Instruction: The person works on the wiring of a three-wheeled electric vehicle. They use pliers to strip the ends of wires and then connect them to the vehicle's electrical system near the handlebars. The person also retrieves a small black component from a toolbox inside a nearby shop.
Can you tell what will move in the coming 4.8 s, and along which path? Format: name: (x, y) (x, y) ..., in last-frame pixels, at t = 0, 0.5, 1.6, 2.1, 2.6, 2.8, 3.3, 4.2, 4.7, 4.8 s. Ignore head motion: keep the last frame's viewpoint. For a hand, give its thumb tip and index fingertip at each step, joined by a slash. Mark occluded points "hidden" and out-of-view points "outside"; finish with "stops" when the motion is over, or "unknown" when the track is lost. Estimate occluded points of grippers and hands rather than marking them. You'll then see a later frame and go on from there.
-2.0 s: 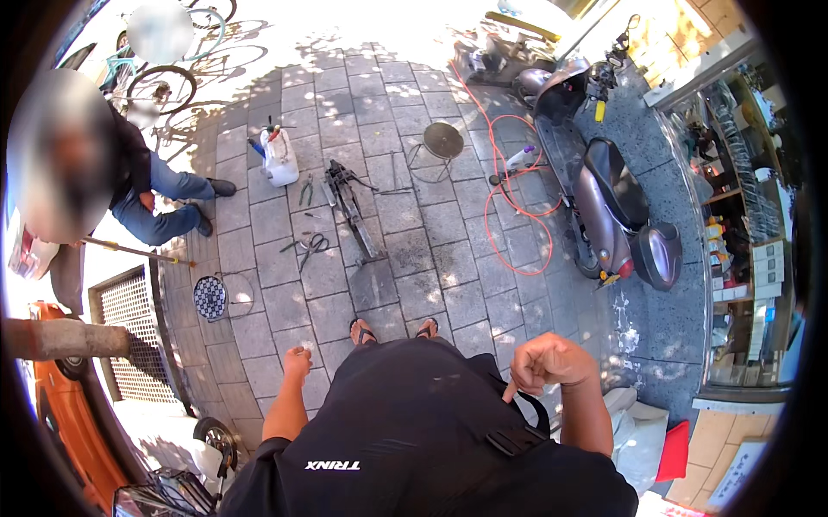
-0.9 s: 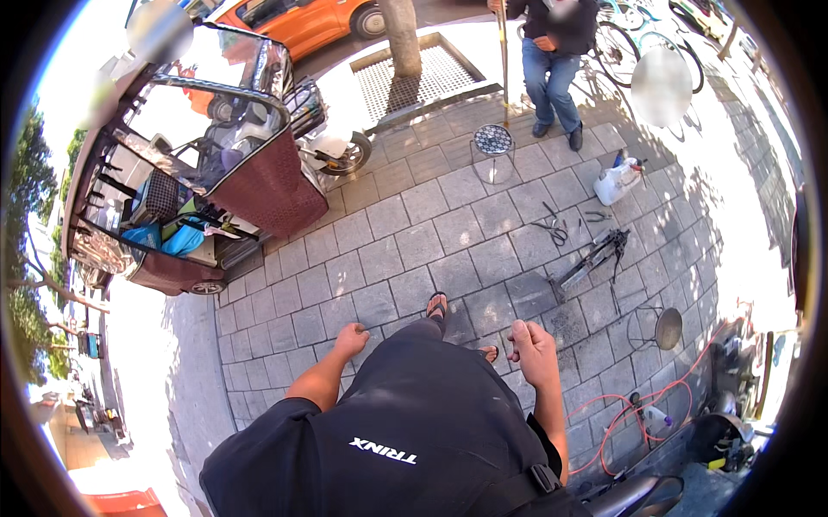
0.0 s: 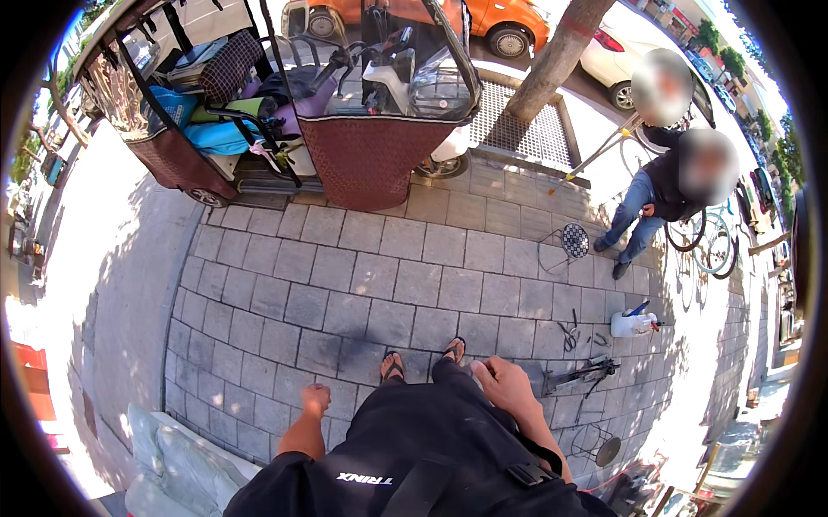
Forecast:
left hand: (327, 390)/(328, 388) (358, 330)/(348, 327) (252, 348)/(250, 352) (231, 347)/(229, 353) (170, 289)/(171, 292) (161, 250)/(163, 253) (190, 250)/(191, 252) (245, 189)/(249, 186) (235, 200)/(238, 199) (229, 200)/(230, 199)
right hand: (476, 365)/(486, 371) (511, 279)/(520, 290) (276, 203)/(294, 205) (205, 188)/(216, 188) (166, 166)/(178, 164) (98, 145)/(107, 133) (88, 129)/(100, 117) (232, 300)/(237, 307) stops

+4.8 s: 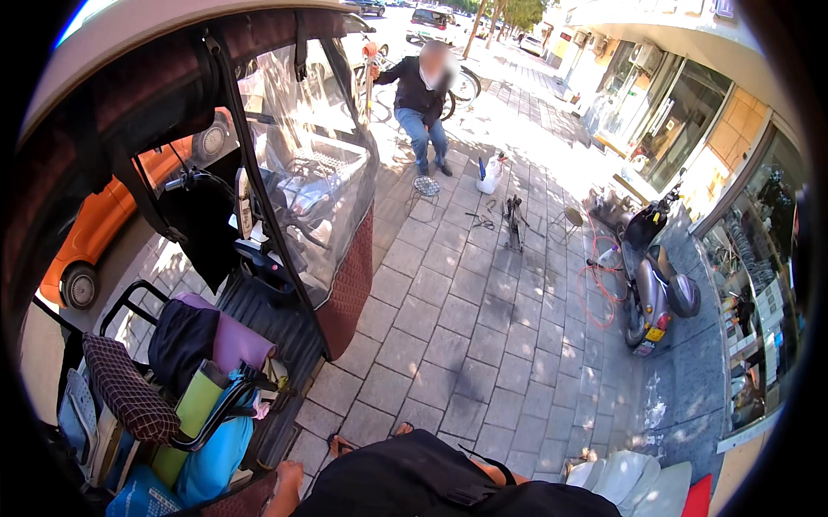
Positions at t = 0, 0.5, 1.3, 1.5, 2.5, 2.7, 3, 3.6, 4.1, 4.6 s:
left hand: (301, 471)/(299, 470) (301, 464)/(298, 462) (297, 462)/(291, 455) (300, 460)/(297, 462) (297, 464)/(292, 470) (297, 462)/(292, 468) (298, 465)/(293, 471) (304, 464)/(292, 461) (307, 473)/(298, 471) (271, 455)/(275, 452)
right hand: (454, 452)/(458, 452) (461, 458)/(464, 458) (460, 472)/(464, 472) (454, 472)/(459, 472) (447, 471)/(452, 473) (449, 472)/(453, 473) (452, 470)/(456, 472) (445, 460)/(450, 461) (444, 456)/(451, 457) (437, 455)/(446, 452)

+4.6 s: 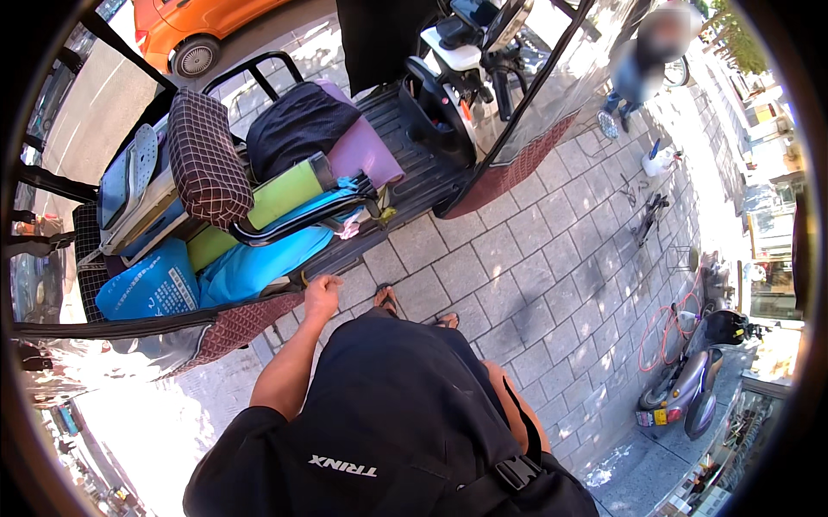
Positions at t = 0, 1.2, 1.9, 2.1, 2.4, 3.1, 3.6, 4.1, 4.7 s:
left hand: (332, 283)/(337, 282) (298, 116)/(279, 114) (298, 119)/(284, 115) (299, 120)/(284, 115) (300, 120)/(284, 117) (436, 40)/(430, 56) (441, 35)/(439, 41) (447, 45)/(446, 46) (445, 47)/(437, 44)
right hand: (476, 374)/(483, 376) (374, 127)/(379, 125) (428, 28)/(437, 12) (435, 4)/outside outside outside stops

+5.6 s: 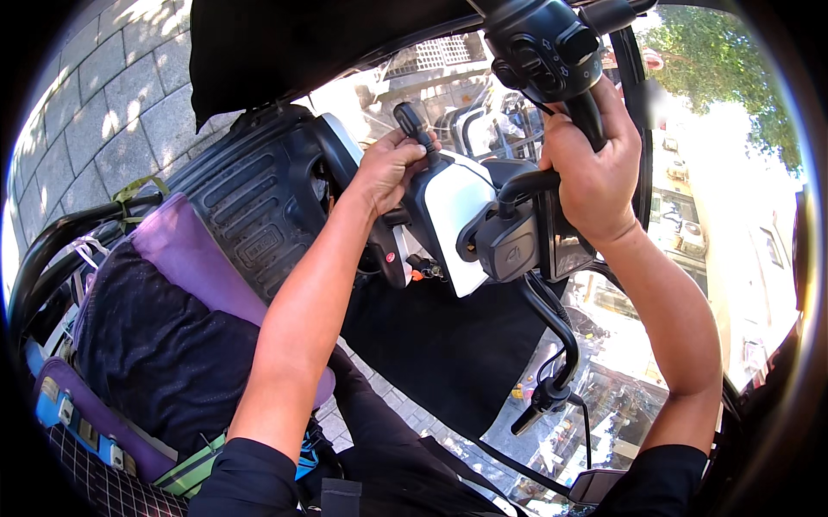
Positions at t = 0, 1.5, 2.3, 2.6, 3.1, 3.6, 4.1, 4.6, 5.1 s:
right hand: (555, 123)/(554, 66) (554, 122)/(554, 68) (552, 111)/(552, 62) (552, 113)/(555, 61) (540, 121)/(555, 63) (547, 123)/(566, 52) (543, 121)/(556, 61) stops

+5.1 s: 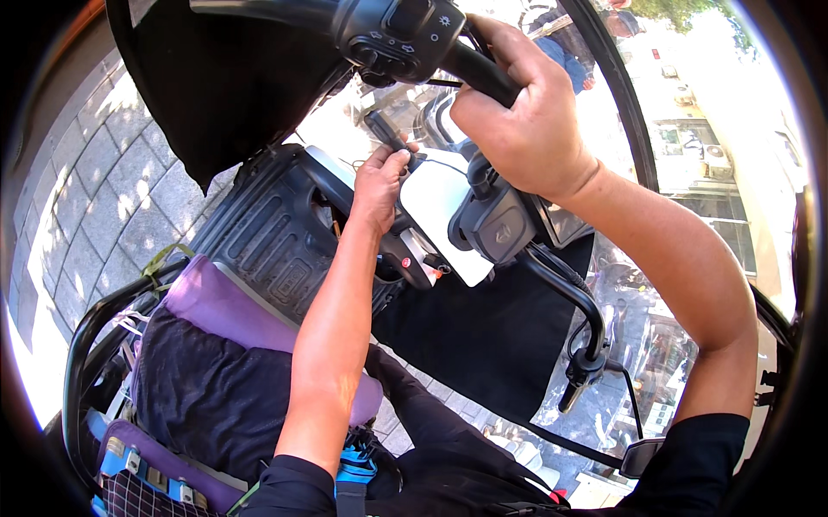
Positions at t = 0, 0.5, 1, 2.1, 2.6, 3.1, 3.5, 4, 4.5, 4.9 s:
left hand: (406, 154)/(413, 144) (413, 150)/(407, 162) (416, 149)/(406, 165) (406, 157)/(401, 153) (397, 272)/(382, 249) (406, 427)/(388, 414) (388, 474)/(363, 474) (352, 453)/(318, 449) (453, 436)/(442, 430) (484, 391)/(475, 383)
right hand: (460, 98)/(457, 33) (473, 87)/(458, 27) (482, 91)/(468, 37) (467, 68)/(447, 25) (455, 26)/(468, 38) unknown

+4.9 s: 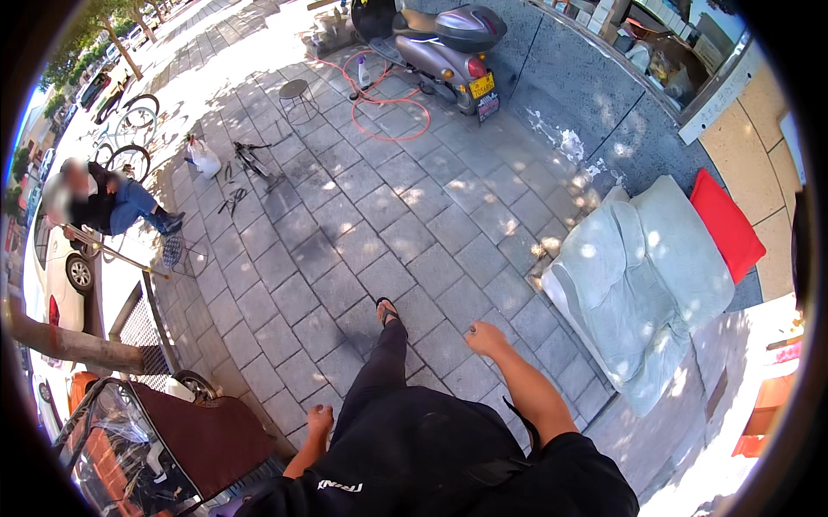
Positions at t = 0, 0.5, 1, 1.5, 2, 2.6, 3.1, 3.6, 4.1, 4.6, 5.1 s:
thin metal wire: hidden hidden hidden hidden hidden (588, 41) (581, 35) (518, 27) (427, 31) (367, 55) (307, 62)
left hand: (330, 406)/(323, 406) (328, 238)/(322, 240) (343, 210)/(336, 216) (370, 122)/(368, 127) (396, 81)/(390, 84) (414, 88)/(405, 92) (419, 77)/(408, 81) (471, 5)/outside (423, 39)/(420, 41) (365, 58)/(365, 61) (307, 66)/(305, 69)
right hand: (472, 339)/(474, 334) (494, 357)/(497, 360) (503, 177)/(506, 184) (524, 102)/(530, 110) (589, 55)/(595, 61) (597, 49)/(600, 52) (587, 40)/(588, 39) (502, 13)/(500, 11) (435, 25)/(434, 24) (371, 48)/(372, 47) (309, 56)/(308, 58)

